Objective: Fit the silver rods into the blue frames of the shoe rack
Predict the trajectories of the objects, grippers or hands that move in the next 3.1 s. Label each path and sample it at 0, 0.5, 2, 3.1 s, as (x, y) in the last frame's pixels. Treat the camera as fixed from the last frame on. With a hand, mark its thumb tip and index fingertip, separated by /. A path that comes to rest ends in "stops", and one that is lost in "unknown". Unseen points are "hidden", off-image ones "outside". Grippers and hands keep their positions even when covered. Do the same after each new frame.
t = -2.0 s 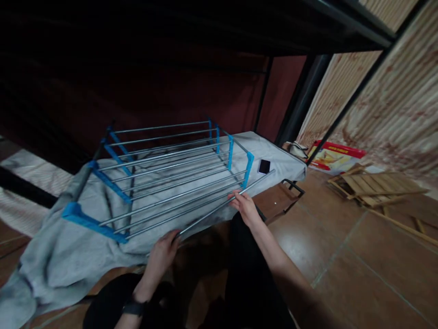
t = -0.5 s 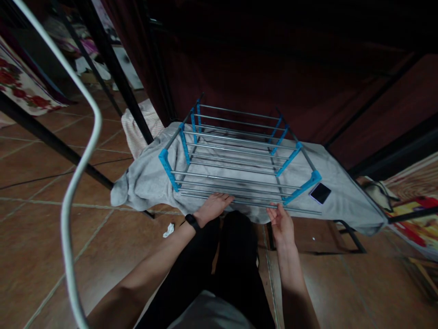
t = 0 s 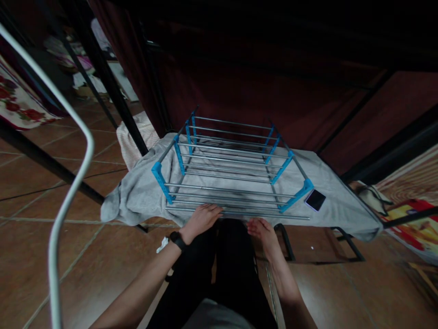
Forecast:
silver metal rod: (237, 213) (236, 215) (258, 209) (233, 217)
left hand: (221, 216)/(223, 212) (219, 215)/(222, 212) (202, 217)/(209, 211) (194, 215)/(193, 214)
right hand: (255, 219)/(252, 221) (244, 220)/(237, 214) (272, 206)/(273, 203) (280, 222)/(279, 222)

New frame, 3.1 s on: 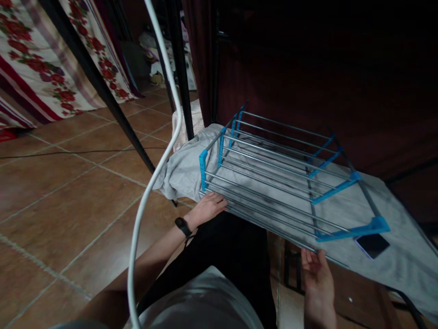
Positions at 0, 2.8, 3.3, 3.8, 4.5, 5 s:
silver metal rod: (264, 225) (259, 212) (258, 212) (257, 214) (262, 209) (267, 206)
right hand: (319, 251)/(318, 251) (337, 234)/(332, 232) (335, 234)/(331, 240) (332, 233)/(331, 233) (340, 229)/(339, 234) (352, 217)/(350, 220)

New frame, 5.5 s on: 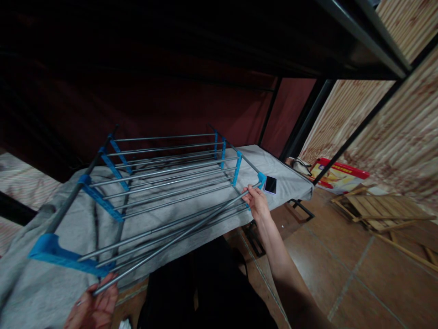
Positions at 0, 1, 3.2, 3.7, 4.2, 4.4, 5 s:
silver metal rod: (196, 227) (196, 227) (183, 253) (194, 247) (196, 249) (197, 248) (185, 249)
left hand: (94, 288)/(98, 288) (91, 285)/(96, 289) (155, 261)/(157, 260) (171, 274)/(176, 270) (164, 274)/(177, 257) (164, 274)/(177, 258) (153, 277)/(168, 260)

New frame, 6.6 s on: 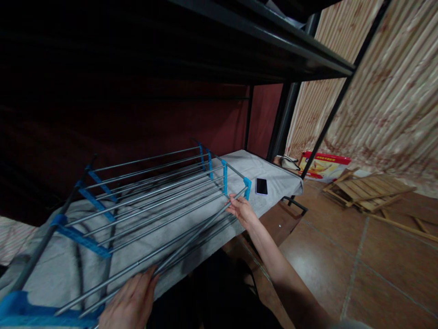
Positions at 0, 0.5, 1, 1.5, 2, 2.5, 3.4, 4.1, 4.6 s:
silver metal rod: (183, 245) (185, 243) (184, 242) (174, 240) (166, 234) (162, 235) (163, 229) (167, 224) (169, 228)
left hand: (154, 287)/(155, 273) (157, 284)/(157, 269) (156, 280)/(156, 264) (150, 269)/(151, 255) (148, 259)/(147, 243) (148, 254)/(145, 242) (144, 246)/(146, 235) (145, 241)/(147, 231) (144, 243)/(145, 241)
right hand: (230, 198)/(231, 197) (231, 197)/(231, 195) (231, 196)/(231, 194) (231, 194)/(231, 194) (246, 194)/(247, 192) (249, 193)/(251, 182) (249, 194)/(251, 182) (250, 195)/(252, 182) (241, 200)/(250, 183)

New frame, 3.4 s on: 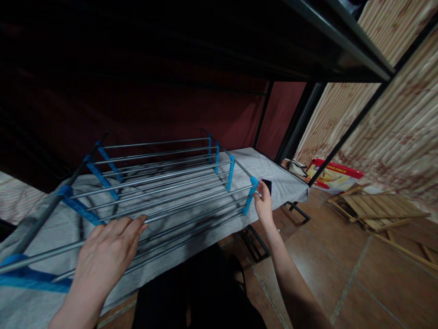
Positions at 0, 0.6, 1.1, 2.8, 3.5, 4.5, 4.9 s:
silver metal rod: (164, 216) (168, 212) (178, 213) (175, 217) (177, 216) stops
left hand: (143, 230)/(147, 219) (145, 226)/(148, 216) (144, 227)/(145, 225) outside/(12, 266) (18, 261)/(17, 264) (13, 261)/(30, 256) (2, 262)/(27, 259)
right hand: (255, 194)/(258, 182) (255, 195)/(259, 182) (246, 199)/(258, 183) (8, 283)/(6, 270) (14, 282)/(23, 270) (29, 278)/(22, 271) (38, 278)/(18, 271)

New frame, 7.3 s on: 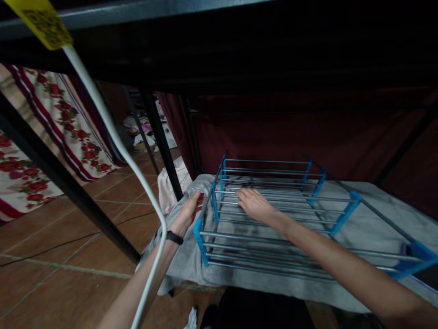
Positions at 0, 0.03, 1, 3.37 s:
right hand: (239, 202)/(237, 197) (238, 201)/(237, 195) (234, 194)/(234, 195) (240, 193)/(243, 193)

